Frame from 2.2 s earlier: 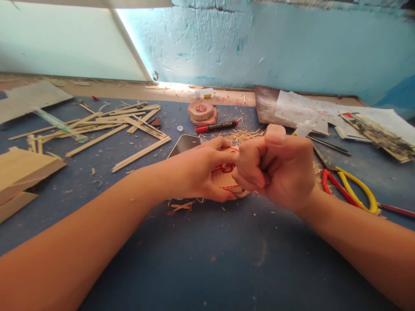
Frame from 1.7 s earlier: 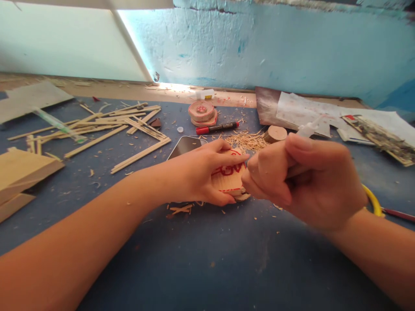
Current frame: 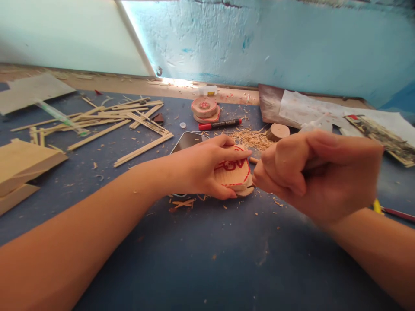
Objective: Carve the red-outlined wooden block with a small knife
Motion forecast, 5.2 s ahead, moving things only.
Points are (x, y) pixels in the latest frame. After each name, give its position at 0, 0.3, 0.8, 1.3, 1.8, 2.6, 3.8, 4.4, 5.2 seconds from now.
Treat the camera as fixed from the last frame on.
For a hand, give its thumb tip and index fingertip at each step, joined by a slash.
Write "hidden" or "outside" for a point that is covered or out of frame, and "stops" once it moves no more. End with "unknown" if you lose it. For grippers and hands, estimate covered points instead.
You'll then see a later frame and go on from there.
small carving knife: (290, 162) (284, 168) (264, 150) (272, 154) (282, 159) (262, 159) (263, 153) (280, 160) (278, 160)
right hand: (294, 136)/(308, 194) (292, 145)/(302, 204) (266, 120)/(280, 170) (258, 135)/(281, 186) (296, 124)/(316, 186) (253, 136)/(276, 190) (268, 122)/(280, 177) (285, 134)/(297, 193) (281, 135)/(299, 189)

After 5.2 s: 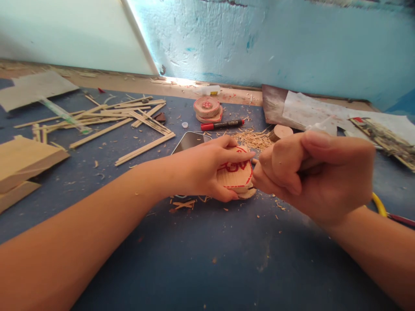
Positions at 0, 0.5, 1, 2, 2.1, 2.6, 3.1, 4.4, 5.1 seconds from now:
small carving knife: (288, 163) (289, 164) (269, 159) (281, 161) (284, 164) (291, 167) hidden (311, 173) (302, 162)
right hand: (292, 138)/(309, 194) (296, 138)/(308, 196) (270, 135)/(284, 191) (291, 136)/(306, 193) (295, 135)/(315, 193) (295, 133)/(317, 199) unknown

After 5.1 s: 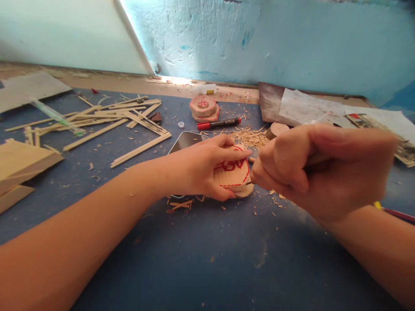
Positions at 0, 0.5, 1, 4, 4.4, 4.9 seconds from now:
small carving knife: (292, 161) (288, 164) (279, 170) (296, 170) (282, 164) (282, 166)
right hand: (289, 130)/(315, 189) (288, 140)/(312, 200) (290, 150)/(307, 208) (281, 146)/(307, 198) (289, 140)/(312, 198) (277, 147)/(309, 207)

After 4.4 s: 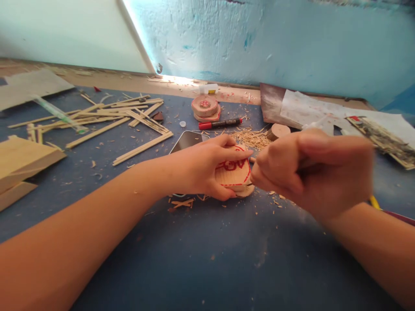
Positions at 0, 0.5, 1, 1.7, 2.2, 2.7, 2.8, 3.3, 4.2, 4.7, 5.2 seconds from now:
small carving knife: (287, 162) (286, 165) (281, 171) (284, 170) (281, 163) (320, 165) (283, 164) (296, 146) (297, 154) (293, 161) (288, 167)
left hand: (231, 195)/(249, 172) (231, 196)/(248, 173) (233, 196)/(249, 172) (232, 196)/(247, 173) (231, 195)/(249, 172) (230, 195)/(248, 171) (230, 195)/(248, 172) (234, 198)/(252, 162) (247, 169)/(247, 176) (250, 166)/(252, 173) (248, 165)/(253, 167)
right hand: (295, 138)/(315, 197) (283, 145)/(313, 205) (276, 157)/(297, 209) (287, 147)/(297, 208) (296, 135)/(308, 193) (296, 137)/(332, 187) (293, 141)/(324, 193) (321, 115)/(322, 173) (323, 119)/(323, 174) (313, 132)/(317, 186) (300, 146)/(306, 198)

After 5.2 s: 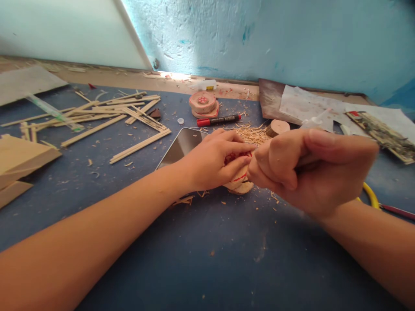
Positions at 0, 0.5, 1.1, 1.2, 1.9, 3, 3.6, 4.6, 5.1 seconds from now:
small carving knife: (287, 162) (279, 159) (284, 162) (283, 168) (286, 149) (301, 156) (292, 142) (291, 143) (297, 145)
left hand: (247, 162)/(252, 164) (247, 160)/(251, 166) (247, 160)/(248, 166) (248, 160)/(248, 166) (248, 163)/(245, 172) (248, 160)/(246, 169) (251, 160)/(252, 167) (247, 156)/(246, 168) (246, 156)/(249, 166)
right hand: (299, 140)/(306, 192) (286, 136)/(301, 188) (300, 140)/(302, 199) (294, 145)/(297, 204) (297, 119)/(299, 183) (330, 120)/(318, 190) (315, 102)/(309, 157) (303, 109)/(312, 168) (316, 111)/(317, 173)

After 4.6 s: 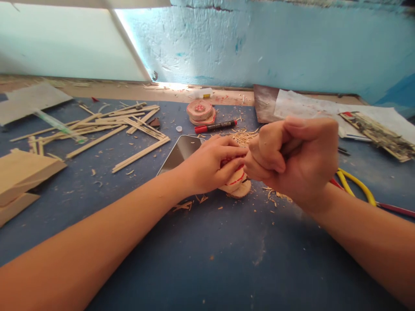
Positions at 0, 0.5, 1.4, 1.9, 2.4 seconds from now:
small carving knife: (274, 149) (278, 151) (271, 158) (269, 156) (267, 158)
right hand: (281, 120)/(293, 172) (290, 122)/(298, 176) (278, 135)/(288, 183) (271, 134)/(291, 183) (279, 135)/(287, 185)

